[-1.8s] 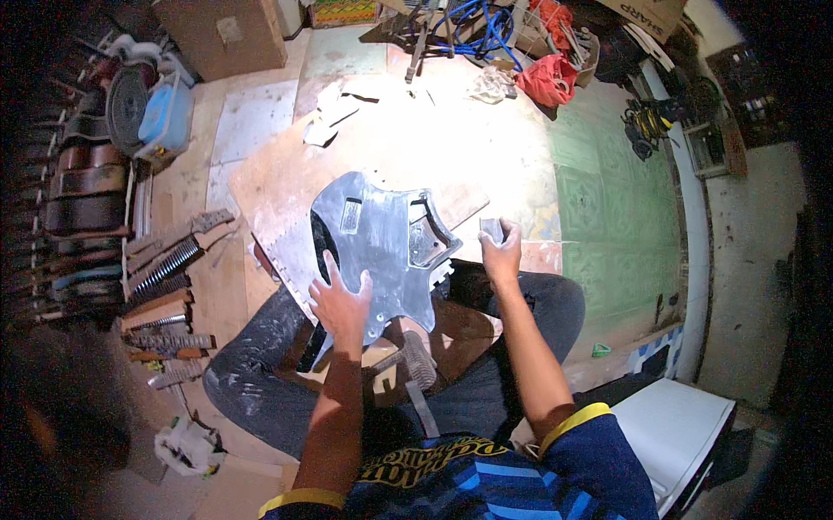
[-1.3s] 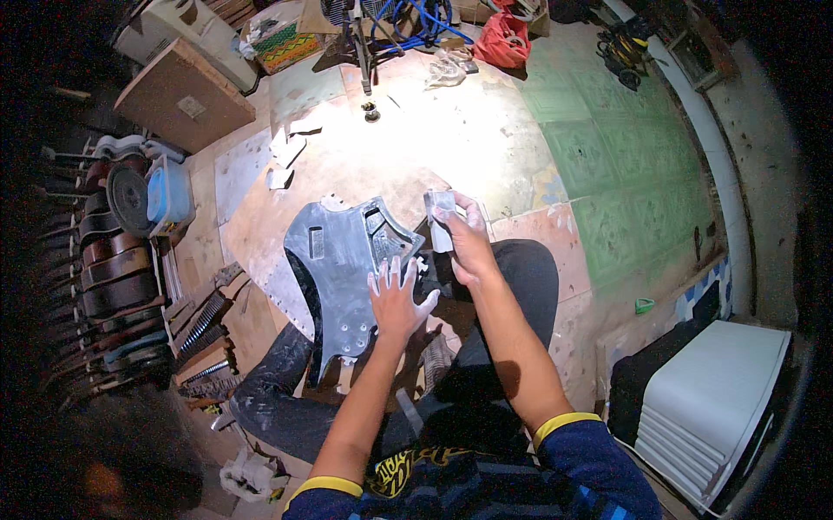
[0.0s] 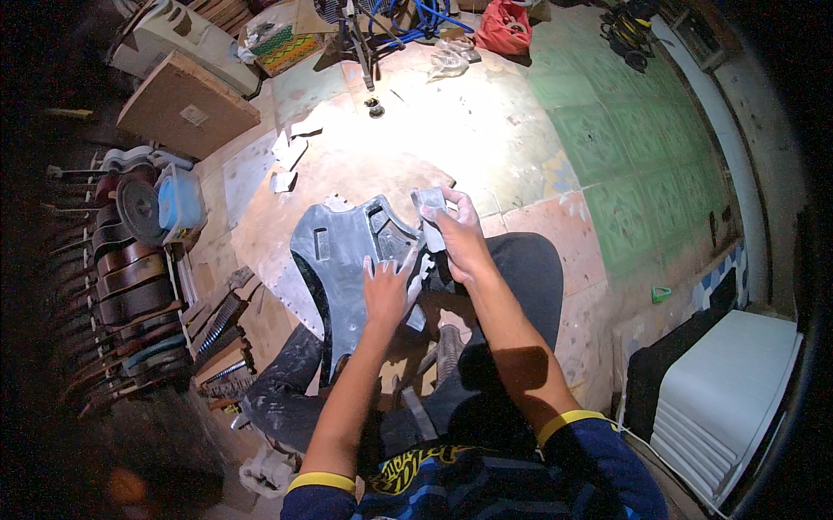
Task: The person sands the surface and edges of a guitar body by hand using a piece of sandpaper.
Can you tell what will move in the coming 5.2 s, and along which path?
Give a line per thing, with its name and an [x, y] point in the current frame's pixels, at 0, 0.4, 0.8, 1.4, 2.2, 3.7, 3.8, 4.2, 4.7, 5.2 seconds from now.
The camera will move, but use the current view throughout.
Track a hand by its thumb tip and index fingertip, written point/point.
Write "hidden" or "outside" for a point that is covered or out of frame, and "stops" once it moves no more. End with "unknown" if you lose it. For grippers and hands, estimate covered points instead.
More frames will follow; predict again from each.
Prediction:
grey-black guitar body: [351, 268] [333, 266] [337, 267] [336, 269] [336, 269] [333, 268] [335, 266] [333, 265] [341, 270] [349, 265]
piece of sandpaper: [429, 213] [432, 221] [413, 237] [397, 252] [395, 250] [447, 219] [451, 219] [436, 239] [446, 239] [450, 239]
small sanding block: [428, 204] [430, 213] [412, 237] hidden hidden [445, 220] [449, 220] [434, 240] [443, 242] [446, 241]
left hand: [415, 281]/[411, 250] [386, 256]/[378, 245] [342, 265]/[311, 250] [344, 261]/[311, 251] [344, 261]/[308, 250] [401, 284]/[361, 257] [399, 291]/[358, 266] [364, 310]/[324, 319] [390, 302]/[349, 288] [367, 280]/[338, 262]
right hand: [423, 208]/[435, 191] [434, 209]/[433, 201] [408, 248]/[414, 219] [401, 254]/[389, 235] [401, 255]/[389, 234] [438, 231]/[449, 205] [440, 230]/[452, 205] [427, 246]/[434, 223] [440, 242]/[444, 223] [445, 244]/[451, 227]

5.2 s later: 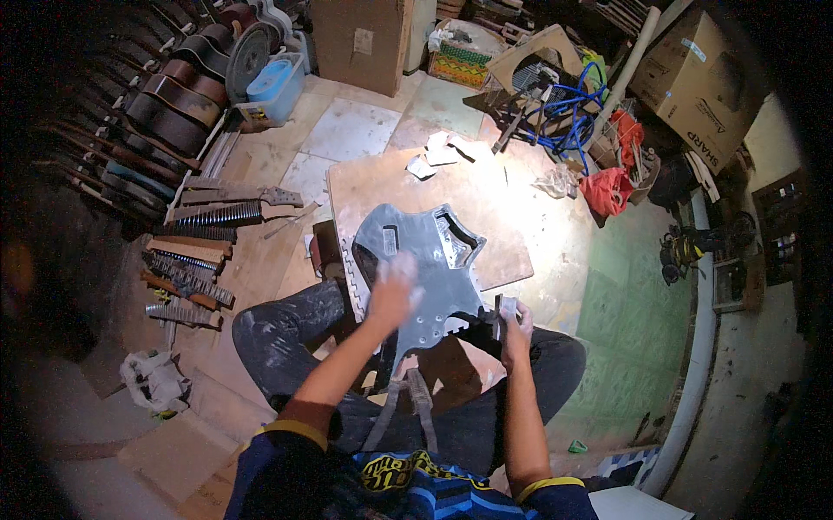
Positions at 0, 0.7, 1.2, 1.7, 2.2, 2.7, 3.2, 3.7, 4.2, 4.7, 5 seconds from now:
piece of sandpaper: [505, 309] [449, 325] [423, 272] [422, 319] [419, 330] [420, 331] [508, 219] [525, 258] [513, 279] [493, 269] [490, 273]
small sanding block: [504, 309] hidden hidden hidden hidden hidden [506, 218] [509, 264] stops
left hand: [421, 293]/[410, 261] [408, 264]/[401, 235] [391, 228]/[376, 211] [394, 220]/[376, 214] [393, 221]/[378, 219] [390, 219]/[377, 217] [386, 218]/[372, 214] [391, 230]/[366, 213] stops
right hand: [503, 311]/[509, 302] [451, 334]/[458, 314] [422, 286]/[418, 268] [421, 323]/[421, 310] [418, 336]/[415, 325] [417, 339]/[417, 332] [499, 225]/[512, 210] [523, 258]/[528, 250] [518, 267]/[517, 264] [486, 268]/[486, 269] [484, 270]/[485, 274]

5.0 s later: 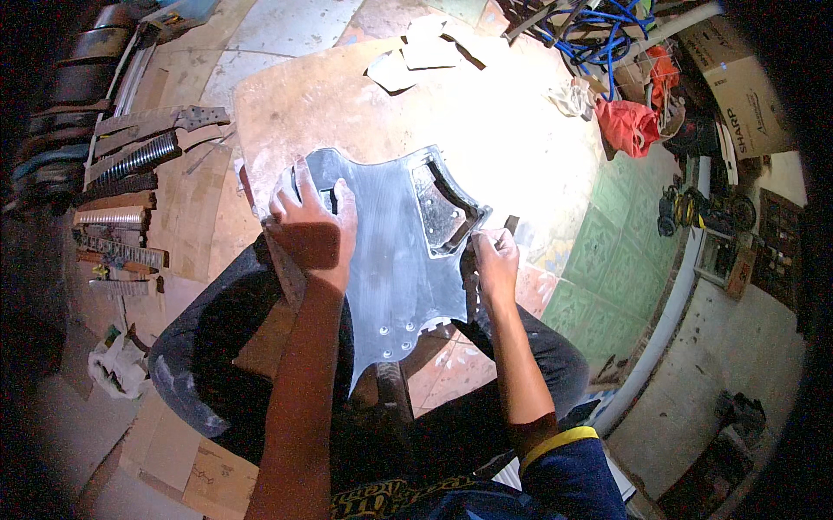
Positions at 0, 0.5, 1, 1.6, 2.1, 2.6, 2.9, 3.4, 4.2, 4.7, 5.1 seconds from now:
piece of sandpaper: [485, 237] [486, 231] [483, 236] [487, 233] [487, 230] [502, 226] [479, 240] [470, 255] [445, 333] [475, 314] [466, 322]
left hand: [337, 185]/[299, 158] [337, 186]/[297, 159] [338, 185]/[297, 158] [336, 185]/[298, 159] [335, 185]/[296, 159] [336, 184]/[297, 160] [336, 183]/[296, 157] [339, 182]/[301, 157] [398, 353]/[401, 303] [382, 342]/[367, 297] [328, 247]/[291, 210]
right hand: [478, 233]/[478, 237] [481, 222]/[481, 228] [476, 231]/[474, 236] [478, 232]/[475, 238] [480, 229]/[476, 232] [494, 221]/[494, 221] [467, 232]/[479, 232] [458, 250]/[472, 252] [446, 331]/[459, 330] [476, 305]/[469, 314] [479, 307]/[465, 315]

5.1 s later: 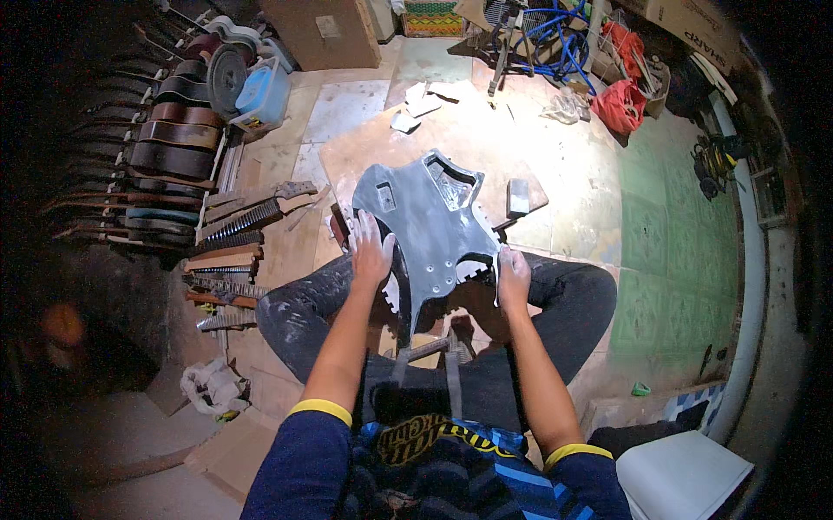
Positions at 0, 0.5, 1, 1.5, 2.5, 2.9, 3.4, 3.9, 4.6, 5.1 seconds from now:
piece of sandpaper: [500, 266] [495, 267] [499, 262] [492, 267] [494, 270] [496, 267] [467, 280] [425, 265] [407, 254] [441, 279]
small sanding block: [518, 196] [518, 196] [518, 196] [518, 196] [518, 196] [518, 196] [518, 196] [518, 194] [458, 250] [445, 283]
left hand: [393, 236]/[365, 215] [424, 317]/[420, 271] [452, 273]/[444, 236] [396, 214]/[382, 190] [444, 287]/[446, 242] [430, 251]/[414, 212] [462, 292]/[455, 265] [413, 272]/[409, 271] [398, 265]/[400, 249] [430, 295]/[434, 273]
right hand: [504, 248]/[498, 262] [498, 247]/[491, 249] [504, 252]/[498, 249] [498, 260]/[491, 254] [500, 261]/[493, 255] [502, 260]/[494, 254] [471, 275]/[472, 255] [509, 199]/[523, 194] [443, 266]/[466, 238] [441, 292]/[465, 267]

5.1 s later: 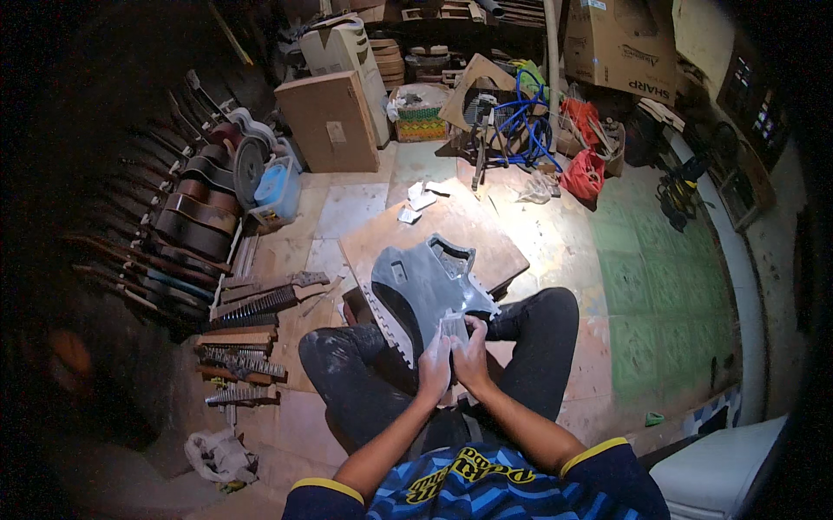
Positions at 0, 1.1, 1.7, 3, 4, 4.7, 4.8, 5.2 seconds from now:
grey-black guitar body: [428, 289] [428, 289] [428, 289] [406, 273] [426, 303] stops
piece of sandpaper: [450, 328] [454, 332] [450, 330] [517, 313] [462, 292] [459, 295] stops
small sanding block: [454, 330] [459, 330] [457, 325] [519, 307] hidden hidden hidden hidden
left hand: [444, 338]/[445, 324] [442, 343]/[449, 338] [446, 330]/[438, 325] [422, 313]/[400, 308] [422, 283]/[407, 265] stops
right hand: [451, 340]/[468, 318] [453, 342]/[468, 324] [449, 337]/[456, 323] [514, 309]/[528, 306] [464, 306]/[468, 289] [460, 311]/[462, 295] [459, 305]/[461, 289] [459, 314]/[459, 297]

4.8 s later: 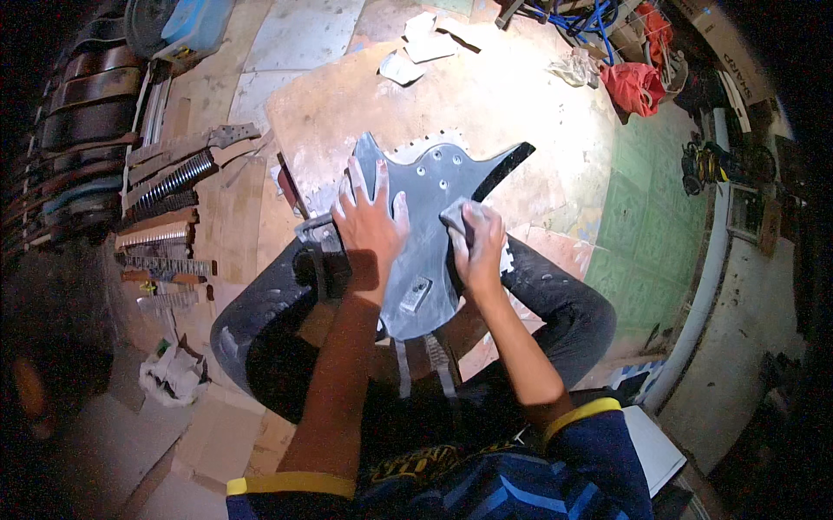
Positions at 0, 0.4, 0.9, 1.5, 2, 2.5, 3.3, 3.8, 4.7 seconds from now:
piece of sandpaper: [456, 216] [451, 222] [452, 268] [476, 222] [536, 153] [535, 165] [537, 166] [470, 227] [503, 206]
right hand: [454, 242]/[463, 219] [450, 253]/[456, 229] [451, 277]/[457, 256] [474, 224]/[489, 206] [518, 162]/[538, 151] [514, 169]/[532, 163] [518, 172]/[536, 167] [483, 219]/[494, 204] [499, 197]/[507, 184]

